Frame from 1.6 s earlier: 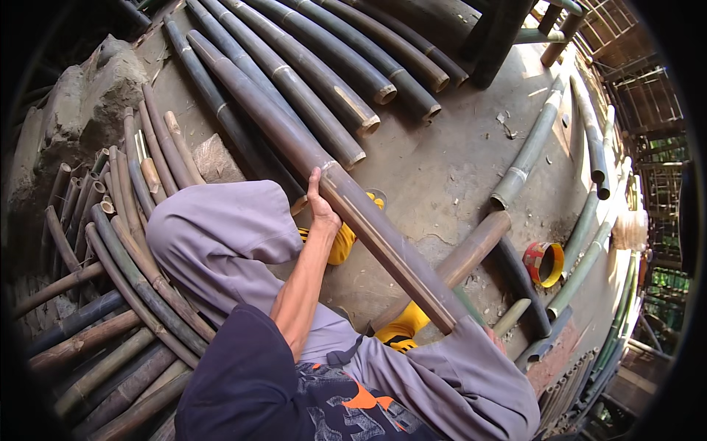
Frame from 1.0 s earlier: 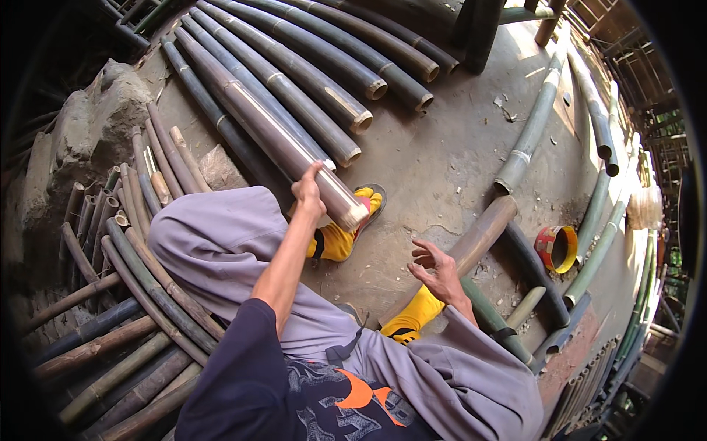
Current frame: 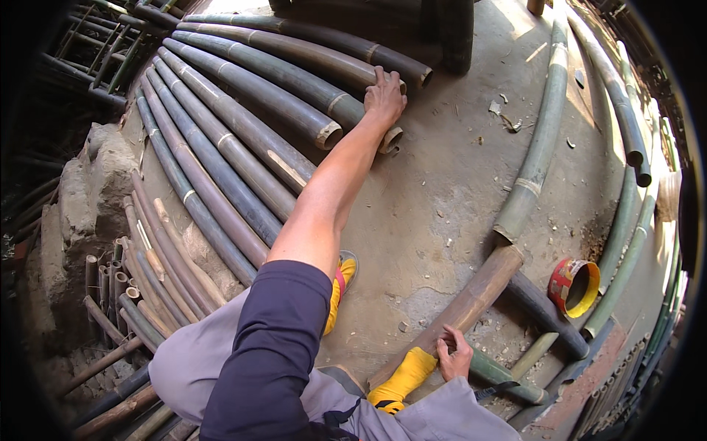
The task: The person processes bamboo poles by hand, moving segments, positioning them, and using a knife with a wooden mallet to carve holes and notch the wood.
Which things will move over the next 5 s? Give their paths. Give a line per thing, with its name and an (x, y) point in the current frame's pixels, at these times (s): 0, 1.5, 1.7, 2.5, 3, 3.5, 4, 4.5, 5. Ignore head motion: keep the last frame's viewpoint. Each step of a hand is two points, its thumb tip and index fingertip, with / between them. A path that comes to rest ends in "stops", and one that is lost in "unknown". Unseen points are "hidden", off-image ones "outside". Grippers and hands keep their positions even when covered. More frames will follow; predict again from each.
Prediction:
thick brown bamboo pole: (293, 49) (315, 241) (312, 232) (324, 237) (320, 220) (316, 214) (304, 211) (304, 178) (331, 88)
left hand: (403, 96)/(394, 78) (367, 292)/(374, 277) (387, 281)/(380, 269) (387, 277)/(391, 270) (384, 279)/(390, 271) (384, 280)/(391, 273) (384, 281)/(393, 274) (406, 258)/(409, 250) (336, 169)/(305, 164)
right hand: (441, 342)/(446, 327) (389, 351)/(410, 295) (390, 349)/(416, 294) (422, 334)/(431, 332) (393, 344)/(420, 296) (395, 343)/(421, 297) (403, 350)/(426, 309) (432, 336)/(453, 309) (431, 333)/(441, 314)

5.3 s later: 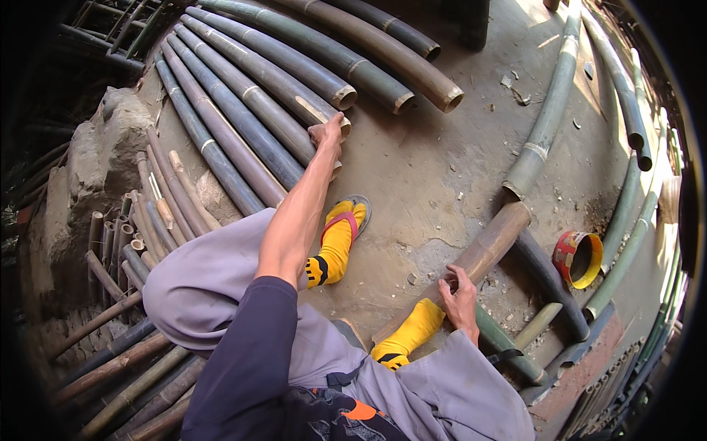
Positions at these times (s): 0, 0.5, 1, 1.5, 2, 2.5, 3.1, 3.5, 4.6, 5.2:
thick brown bamboo pole: (370, 39) (370, 39) (370, 39) (370, 39) (370, 39) (370, 39) (359, 32) (372, 54) (367, 126) (372, 142)
gray bamboo pole with a shaved strip: (260, 68) (271, 86) (307, 114) (314, 111) (282, 75) stops
left hand: (344, 115)/(315, 129) (354, 154)/(361, 151) (418, 206)/(414, 211) (424, 204)/(421, 209) (364, 163)/(354, 163) (367, 205)/(362, 197) (391, 228)/(389, 221) (392, 199)/(396, 199) (391, 185)/(406, 182) (381, 188)/(394, 184)
right hand: (441, 283)/(449, 267) (435, 266)/(441, 250) (422, 279)/(427, 261) (435, 271)/(440, 255) (441, 273)/(446, 258) (437, 225)/(440, 211) (432, 114)/(447, 87) (457, 177)/(463, 165) (443, 326)/(465, 275) (424, 322)/(455, 279)

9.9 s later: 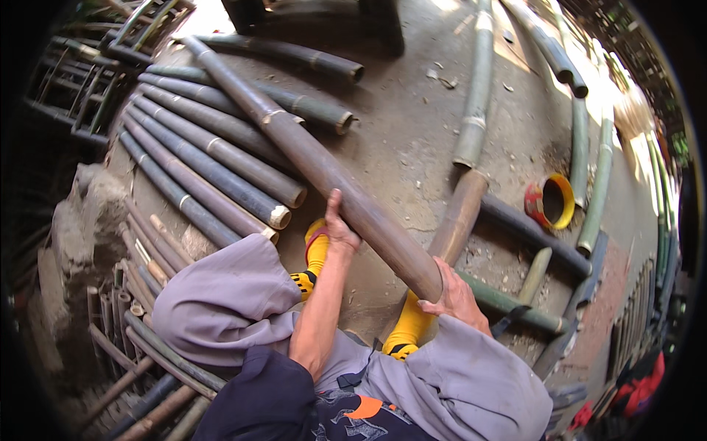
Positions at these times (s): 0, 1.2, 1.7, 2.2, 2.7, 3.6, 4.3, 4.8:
thick brown bamboo pole: (304, 152) (433, 119) (532, 96) (533, 126) (519, 125) (557, 140) (583, 85) (547, 101)
curved knife with black wrapped handle: (504, 323) (504, 323) (504, 323) (501, 331) (508, 352) (507, 349) (508, 343) (508, 343)
machete: hidden (495, 374) (495, 374) (495, 374) (495, 374) (495, 374) (484, 368) (469, 383)
left hand: (332, 190)/(348, 185) (469, 204)/(453, 105) (518, 224)/(525, 146) (524, 216)/(528, 130) (516, 205)/(517, 130) (534, 243)/(544, 151) (533, 247)/(536, 203) (526, 242)/(523, 196)
right hand: (422, 307)/(436, 258) (452, 264)/(474, 244) (464, 384)/(479, 384) (488, 310)/(502, 312) (502, 333)/(502, 349) (499, 333)/(503, 351) (471, 365)/(476, 378) (460, 377)/(463, 381)

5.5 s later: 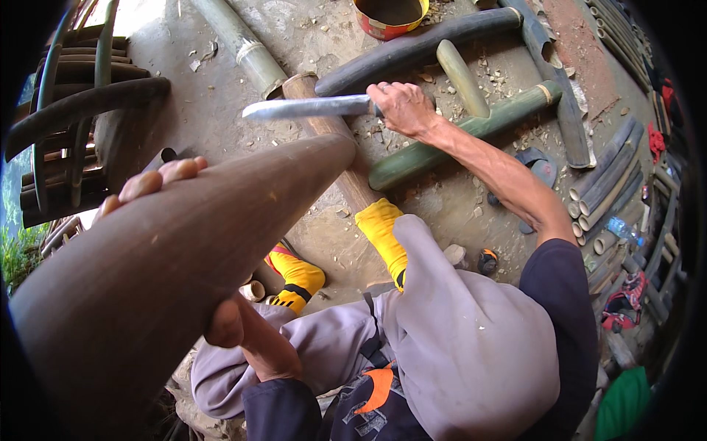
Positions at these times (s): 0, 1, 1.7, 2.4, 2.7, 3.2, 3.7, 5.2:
thick brown bamboo pole: (138, 281) (181, 315) (183, 314) (193, 315) (203, 318) (207, 316) (182, 347) (221, 283)
machete: (337, 106) (332, 114) (394, 166) (429, 115) (374, 124) (447, 80) (429, 65) (415, 99)
left hand: (222, 345)/(105, 197) (251, 394)/(105, 246) (245, 387)/(117, 229) (260, 380)/(108, 230) (220, 367)/(107, 221) (235, 383)/(99, 233) (247, 411)/(107, 291) (251, 259)/(261, 242)
right hand: (385, 108)/(380, 98) (386, 120)/(378, 103) (444, 163)/(440, 140) (473, 126)/(477, 109) (424, 124)/(424, 103) (485, 111)/(484, 83) (451, 132)/(451, 87) (445, 179)/(428, 153)

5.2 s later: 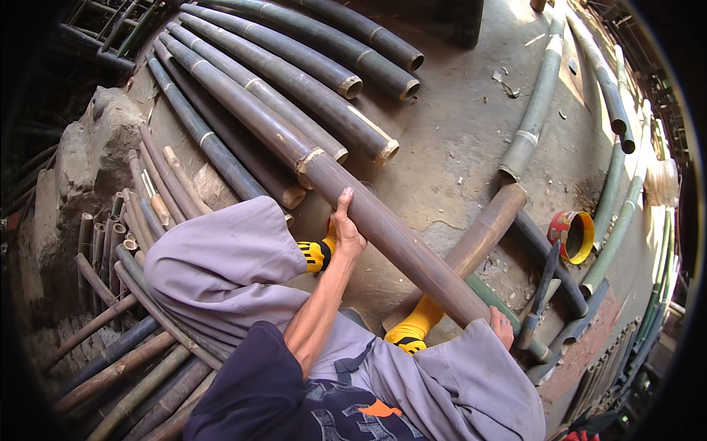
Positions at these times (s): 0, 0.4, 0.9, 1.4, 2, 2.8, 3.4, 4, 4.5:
thick brown bamboo pole: (304, 160) (285, 126) (249, 86) stops
machete: (542, 290) (542, 290) (544, 282) (579, 278) (544, 263) (508, 210) (489, 206) (482, 201) (482, 201)
wooden mallet: (427, 361) (427, 361) (427, 361) (427, 361) (427, 361) (375, 356) (469, 352) (489, 273) (487, 274)
left hand: (351, 192)/(359, 191) (360, 195)/(356, 196) (335, 161)/(322, 145) (414, 206)/(414, 196) (509, 283)/(508, 267) (469, 224)/(467, 217) (448, 195)/(432, 190) (447, 184)/(428, 169) (446, 183)/(429, 169)
right hand: (479, 325)/(494, 306) (419, 272)/(430, 238) (521, 316)/(544, 312) (554, 301)/(566, 305) (499, 325)/(508, 320) (377, 368)/(398, 375) (456, 370)/(474, 351) (478, 290)/(519, 269) (477, 292)/(518, 270)

